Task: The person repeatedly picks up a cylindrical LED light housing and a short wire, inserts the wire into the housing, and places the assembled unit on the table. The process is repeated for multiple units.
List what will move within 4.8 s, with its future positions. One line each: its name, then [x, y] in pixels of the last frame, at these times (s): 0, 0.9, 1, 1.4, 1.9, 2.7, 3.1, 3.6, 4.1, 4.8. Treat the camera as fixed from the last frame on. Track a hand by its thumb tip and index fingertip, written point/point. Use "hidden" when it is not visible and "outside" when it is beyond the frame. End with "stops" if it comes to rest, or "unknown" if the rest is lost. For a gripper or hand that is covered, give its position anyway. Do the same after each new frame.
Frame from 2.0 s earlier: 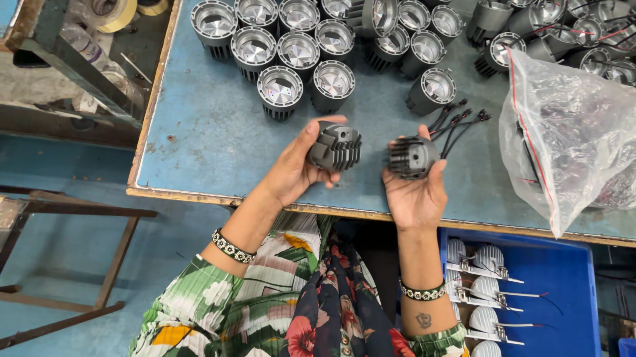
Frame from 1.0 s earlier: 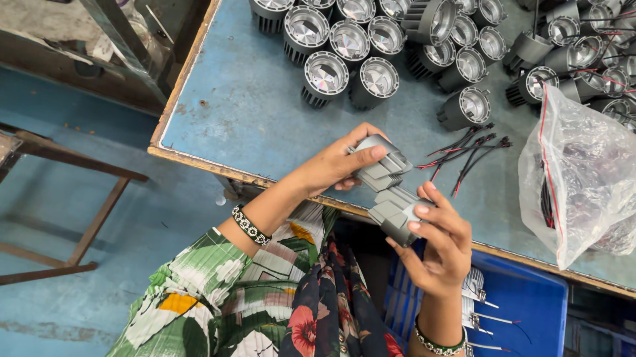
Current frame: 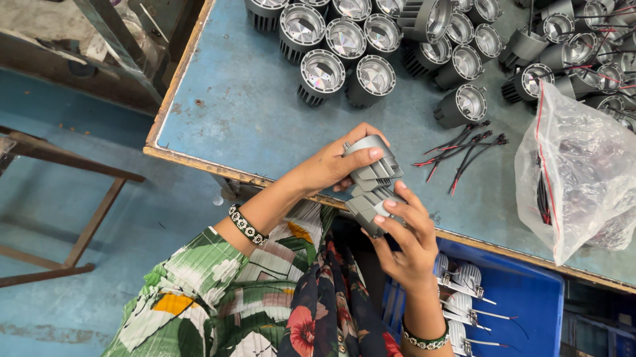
grey cylindrical LED housing: [373, 163] [357, 130] [361, 137] [379, 166] [390, 174] [393, 169] [390, 168] [386, 175] [353, 124] [362, 137]
grey cylindrical LED housing: [375, 210] [427, 117] [430, 92] [424, 95] stops
short black and red wire: [472, 158] [472, 158] [472, 158] [472, 158] [472, 158] [462, 151] [458, 158] [481, 175] [385, 191] [379, 191]
left hand: [377, 151]/[384, 148] [358, 122]/[356, 107] [365, 132]/[360, 107] [387, 190]/[383, 127] [389, 204]/[396, 149] [388, 198]/[394, 145] [387, 197]/[393, 144] [385, 205]/[388, 147] [329, 110]/[364, 126] [346, 126]/[371, 130]
right hand: [368, 227]/[379, 219] [410, 137]/[440, 93] [412, 113]/[438, 68] [425, 118]/[455, 90] [491, 164]/[491, 144] [477, 161]/[475, 157] [485, 166]/[484, 165] [458, 187]/[463, 183] [387, 213]/[394, 208] [382, 216]/[388, 210]

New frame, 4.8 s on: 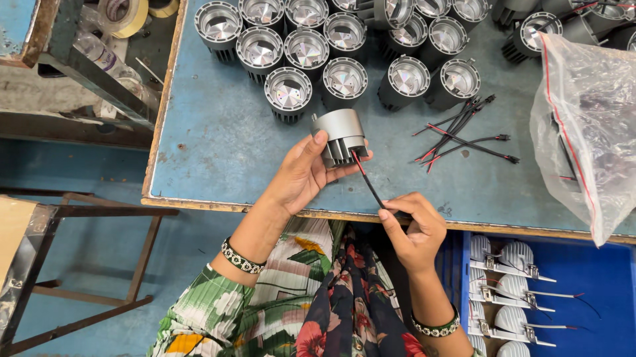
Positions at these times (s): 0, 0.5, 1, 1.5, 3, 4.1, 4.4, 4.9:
grey cylindrical LED housing: [340, 137] [345, 144] [371, 179] [371, 168] hidden hidden hidden hidden
short black and red wire: [372, 187] [382, 186] [380, 173] [385, 187] hidden hidden hidden hidden
left hand: [318, 131]/[350, 127] [331, 143]/[347, 128] [374, 207]/[374, 163] [372, 200]/[375, 174] [381, 203]/[379, 192] [385, 200]/[388, 184] [389, 200]/[390, 184] [397, 212]/[392, 195]
right hand: [382, 211]/[387, 204] [393, 206]/[397, 200] [392, 203]/[401, 198] [399, 188]/[412, 171] unknown

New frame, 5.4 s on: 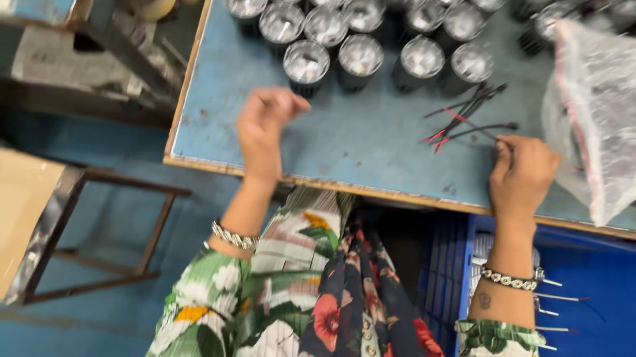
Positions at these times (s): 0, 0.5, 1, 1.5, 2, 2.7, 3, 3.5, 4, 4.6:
grey cylindrical LED housing: [306, 66] [301, 86] [342, 112] [354, 118] [361, 124] [376, 140] [381, 143] [381, 145] [379, 136] [410, 136]
short black and red wire: [479, 130] [408, 153] [413, 155] [404, 164] [406, 163] [407, 164] [405, 164] [378, 130] [375, 134] [442, 118]
left hand: [289, 106]/[292, 104] [324, 104]/[281, 67] [316, 101]/[350, 104] [333, 112]/[357, 111] [342, 121]/[357, 112] [367, 145]/[368, 136] [373, 150]/[377, 137] [374, 148]/[380, 132] [376, 155]/[381, 140] [391, 173]/[383, 116]
right hand: [500, 150]/[500, 150] [424, 172]/[427, 165] [429, 178]/[428, 172] [424, 181]/[425, 176] [424, 179]/[425, 174] [422, 179]/[428, 175] [415, 174]/[423, 170] [398, 163]/[408, 149] [396, 155]/[408, 139] [458, 93]/[466, 97]

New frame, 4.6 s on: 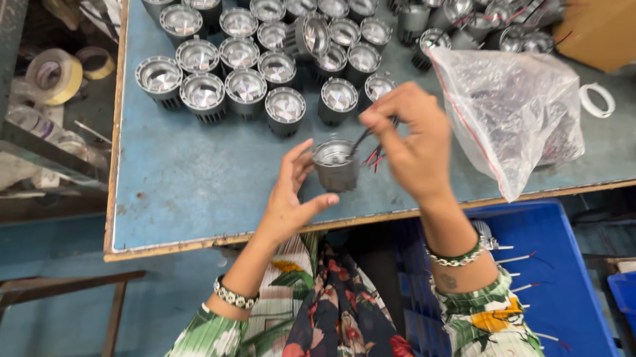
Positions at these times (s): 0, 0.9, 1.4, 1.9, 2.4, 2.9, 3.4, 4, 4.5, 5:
grey cylindrical LED housing: [336, 165] outside outside hidden hidden hidden hidden hidden hidden hidden
grey cylindrical LED housing: [285, 110] [285, 110] [285, 110] [285, 110] [285, 110] [285, 110] [285, 110] [278, 137] [284, 146] [280, 146]
short black and red wire: [359, 142] outside hidden hidden hidden hidden hidden hidden hidden hidden
short black and red wire: hidden hidden hidden hidden hidden hidden hidden [389, 144] [462, 139] [431, 146]
bunch of short black and red wires: [384, 131] [384, 131] [384, 131] [384, 131] [384, 131] [383, 140] [382, 150] [386, 159] stops
left hand: [334, 198]/[311, 146] [350, 201]/[344, 186] [341, 198]/[351, 192] [337, 198]/[334, 182] [293, 170]/[303, 160] [260, 136]/[245, 113] [279, 150]/[260, 112] [282, 149]/[275, 140] [299, 166]/[269, 146] [297, 165]/[266, 143]
right hand: [365, 117]/[373, 119] outside outside outside [388, 149]/[379, 138] [391, 143]/[385, 130] [394, 150]/[384, 142] [398, 148]/[390, 141] [457, 144]/[457, 142] [423, 155]/[424, 152]

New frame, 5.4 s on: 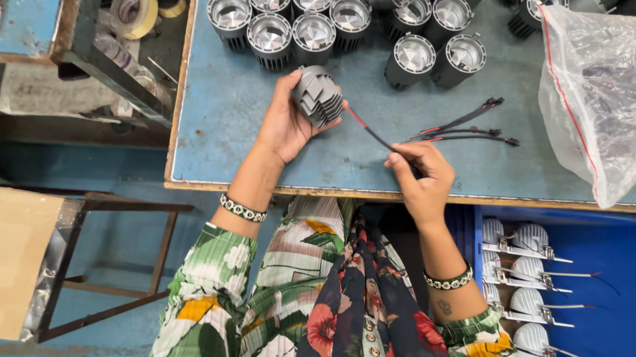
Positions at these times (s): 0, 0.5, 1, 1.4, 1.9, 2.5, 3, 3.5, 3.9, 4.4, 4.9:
grey cylindrical LED housing: [318, 96] [327, 98] [332, 100] [332, 100] [342, 98] [343, 92] [343, 93] [335, 87] [334, 84] [335, 87] [341, 92]
short black and red wire: [381, 140] [368, 147] [368, 148] [364, 149] [366, 140] [350, 139] [353, 133] stops
left hand: [295, 71]/[326, 78] [306, 74]/[328, 80] [313, 76]/[333, 83] [312, 76]/[332, 84] [328, 90]/[337, 85] [335, 93]/[326, 98] [336, 93]/[329, 99] [329, 87]/[319, 92] [325, 85]/[316, 91] [327, 87]/[319, 92] [335, 94]/[327, 96]
right hand: [397, 155]/[399, 149] [385, 160]/[389, 152] [383, 159]/[386, 152] [381, 160]/[385, 153] [382, 153]/[387, 146] [358, 155]/[364, 153] [363, 148]/[368, 149] [365, 148]/[367, 141] [365, 156]/[363, 147] [359, 159]/[365, 151] [359, 157]/[367, 149]

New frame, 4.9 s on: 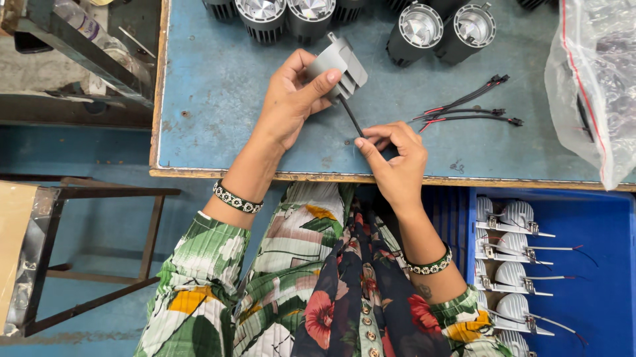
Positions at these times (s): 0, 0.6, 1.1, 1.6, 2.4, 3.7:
grey cylindrical LED housing: [337, 69] [344, 79] [345, 81] [347, 83] [349, 93] [421, 119]
short black and red wire: [351, 116] [352, 114] [350, 115] [353, 120] hidden [439, 103]
left hand: [333, 72]/[323, 74] [343, 85]/[333, 79] [344, 84]/[334, 79] [344, 89]/[335, 83] [353, 119]/[335, 103] [388, 158]/[384, 80]
right hand: [358, 142]/[366, 133] [362, 134]/[378, 119] [362, 133]/[380, 116] [361, 136]/[383, 116] [389, 135]/[406, 108] [461, 77]/[461, 73]

